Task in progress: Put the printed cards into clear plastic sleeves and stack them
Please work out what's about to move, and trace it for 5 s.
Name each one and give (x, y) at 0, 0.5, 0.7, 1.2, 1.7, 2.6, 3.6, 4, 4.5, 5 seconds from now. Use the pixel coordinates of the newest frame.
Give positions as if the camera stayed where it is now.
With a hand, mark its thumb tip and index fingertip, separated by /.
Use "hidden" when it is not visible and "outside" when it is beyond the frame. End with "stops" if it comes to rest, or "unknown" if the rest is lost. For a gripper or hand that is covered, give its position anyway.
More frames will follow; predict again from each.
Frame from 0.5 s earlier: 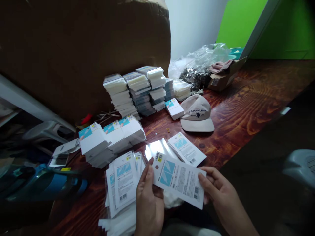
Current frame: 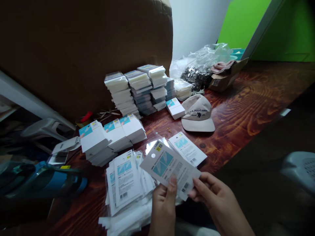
white and blue printed card: (170, 170) (165, 172) (166, 169) (125, 173) (129, 173) stops
white and blue printed card: (188, 149) (188, 149) (188, 149) (188, 149) (191, 146) (199, 203) (189, 198) (177, 179) (177, 177) (175, 183)
clear plastic sleeve: (170, 170) (165, 172) (166, 169) (125, 173) (129, 173) stops
clear plastic sleeve: hidden hidden hidden (170, 170) (171, 169) (161, 180) (142, 185) (145, 171) (147, 173) (139, 177)
left hand: (174, 176)/(179, 173) (156, 171)/(161, 166) (163, 174)/(167, 169) (122, 175)/(115, 169) (167, 168)/(160, 156) (165, 164)/(156, 154) (149, 183)/(143, 170) (146, 182)/(146, 169) (159, 194)/(146, 174) (128, 176)/(134, 167)
right hand: (192, 180)/(189, 182) (179, 187)/(180, 196) (176, 186)/(177, 193) (196, 161)/(203, 153) (200, 154)/(205, 148) (210, 172)/(204, 171) (195, 174)/(194, 174) (188, 164)/(190, 162) (191, 164)/(193, 162) (194, 169)/(194, 166)

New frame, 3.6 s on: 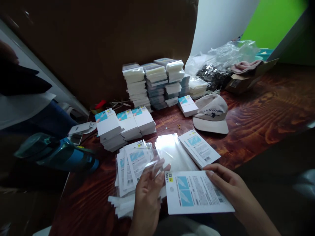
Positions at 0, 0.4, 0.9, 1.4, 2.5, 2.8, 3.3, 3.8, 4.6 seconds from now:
white and blue printed card: (198, 192) (186, 172) (187, 170) (186, 176) (179, 176) (168, 172) (138, 165) (137, 161) (137, 161)
white and blue printed card: (200, 147) (200, 147) (200, 147) (200, 147) (200, 147) (200, 147) (200, 147) (203, 146) (200, 191)
clear plastic sleeve: (155, 172) (158, 161) (160, 162) (152, 164) (174, 174) (168, 172) (138, 165) (137, 161) (137, 161)
clear plastic sleeve: hidden hidden hidden hidden hidden hidden (178, 165) (178, 166) (162, 174)
left hand: (161, 171)/(155, 159) (158, 170)/(157, 159) (169, 183)/(158, 163) (141, 161)/(146, 155) (155, 164)/(158, 163) (179, 176)/(181, 172) (137, 169)/(128, 162) (175, 160)/(166, 148) (167, 157)/(150, 147)
right hand: (206, 171)/(203, 172) (200, 160)/(200, 159) (204, 161)/(204, 160) (207, 165)/(206, 163) (200, 187)/(201, 193) (189, 185)/(187, 191) (204, 158)/(214, 152) (209, 155)/(219, 151) (213, 176)/(208, 176)

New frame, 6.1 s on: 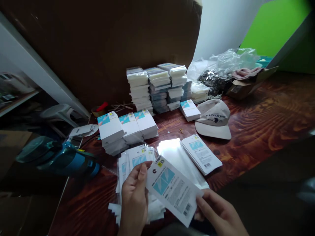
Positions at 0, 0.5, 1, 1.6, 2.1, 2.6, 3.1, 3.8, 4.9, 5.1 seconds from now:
white and blue printed card: (173, 189) (166, 180) (141, 171) (137, 169) (137, 169) (137, 169) (137, 169) (137, 169) hidden hidden
white and blue printed card: (202, 153) (202, 153) (202, 153) (206, 150) (201, 186) (192, 174) (181, 161) hidden (132, 168) (132, 168)
clear plastic sleeve: (171, 187) (166, 180) (141, 171) (137, 169) (137, 169) (137, 169) (137, 169) (137, 169) hidden hidden
clear plastic sleeve: hidden hidden (180, 171) (180, 172) (166, 167) (164, 158) (180, 161) hidden (132, 168) (132, 168)
left hand: (147, 166)/(149, 166) (172, 182)/(169, 180) (147, 167)/(132, 156) (173, 161)/(169, 151) (173, 153)/(161, 145) (175, 161)/(176, 159) (190, 169)/(192, 175) unknown
right hand: (197, 197)/(192, 205) (191, 189)/(184, 187) (207, 162)/(216, 155) (218, 158)/(219, 156) (219, 175)/(212, 177) (209, 171)/(204, 169) (195, 179)/(191, 183) (196, 176)/(191, 169) (208, 158)/(213, 153) (212, 156)/(216, 152)

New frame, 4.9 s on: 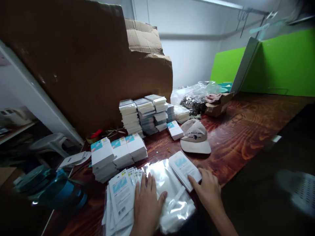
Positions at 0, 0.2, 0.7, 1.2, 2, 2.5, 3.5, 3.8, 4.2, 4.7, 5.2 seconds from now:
white and blue printed card: (186, 168) (186, 166) (190, 163) (184, 196) (174, 179) (167, 181) (129, 188) (131, 186) stops
white and blue printed card: hidden hidden hidden (186, 167) (186, 167) (186, 167) (186, 167) (186, 167) (191, 165) (188, 211) (182, 205)
clear plastic sleeve: (168, 193) (169, 192) (170, 186) (142, 188) (165, 177) (167, 183) (129, 188) (131, 186) stops
clear plastic sleeve: hidden hidden hidden hidden hidden hidden (169, 191) (169, 191) (170, 191) (160, 186) (154, 186)
left hand: (162, 190)/(155, 176) (161, 191)/(158, 178) (160, 182)/(156, 171) (156, 174)/(155, 174) (155, 178)/(158, 179) (149, 175)/(148, 177) (122, 194)/(115, 192) (149, 188)/(144, 178) (162, 187)/(162, 176) (156, 174)/(151, 167) (158, 176)/(156, 179)
right hand: (191, 174)/(197, 169) (194, 171)/(199, 167) (196, 168)/(201, 169) (194, 185)/(191, 191) (190, 178)/(190, 179) (185, 191)/(184, 201) (191, 174)/(200, 169) (192, 175)/(201, 170) (200, 174)/(204, 172) (198, 190)/(196, 199) (192, 186)/(190, 189)

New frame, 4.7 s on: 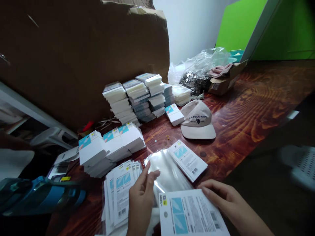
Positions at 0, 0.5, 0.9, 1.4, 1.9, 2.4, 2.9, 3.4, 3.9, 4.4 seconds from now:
white and blue printed card: (192, 215) (184, 204) (183, 184) (182, 184) (166, 179) (155, 173) (123, 187) stops
white and blue printed card: (188, 159) (188, 159) (188, 159) (188, 159) (188, 159) (188, 159) (188, 159) (195, 160) (197, 220) (179, 189)
clear plastic sleeve: (157, 187) (150, 188) (157, 168) (169, 177) (166, 179) (155, 173) (123, 187) stops
clear plastic sleeve: hidden hidden hidden hidden hidden hidden (172, 185) (171, 185) (152, 178) (159, 174)
left hand: (153, 172)/(147, 162) (156, 174)/(153, 177) (155, 175)/(155, 174) (158, 178)/(159, 175) (156, 179)/(157, 175) (173, 190)/(177, 193) (113, 203)/(104, 195) (163, 180)/(161, 167) (152, 173)/(134, 163) (154, 180)/(145, 168)
right hand: (203, 189)/(200, 196) (196, 181)/(193, 183) (202, 174)/(200, 175) (199, 171)/(198, 172) (192, 185)/(189, 193) (179, 187)/(176, 185) (194, 168)/(204, 159) (208, 166)/(210, 163) (205, 189)/(204, 197) (198, 182)/(198, 180)

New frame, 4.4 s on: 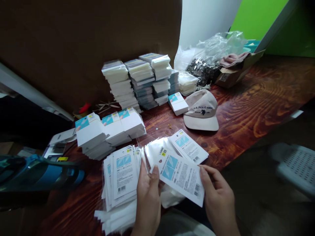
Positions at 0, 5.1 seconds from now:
white and blue printed card: (181, 175) (116, 180)
white and blue printed card: (189, 147) (154, 171)
clear plastic sleeve: (160, 161) (116, 180)
left hand: (157, 166)/(147, 154) (154, 175)/(162, 173)
right hand: (200, 170)/(199, 168) (175, 181)/(174, 186)

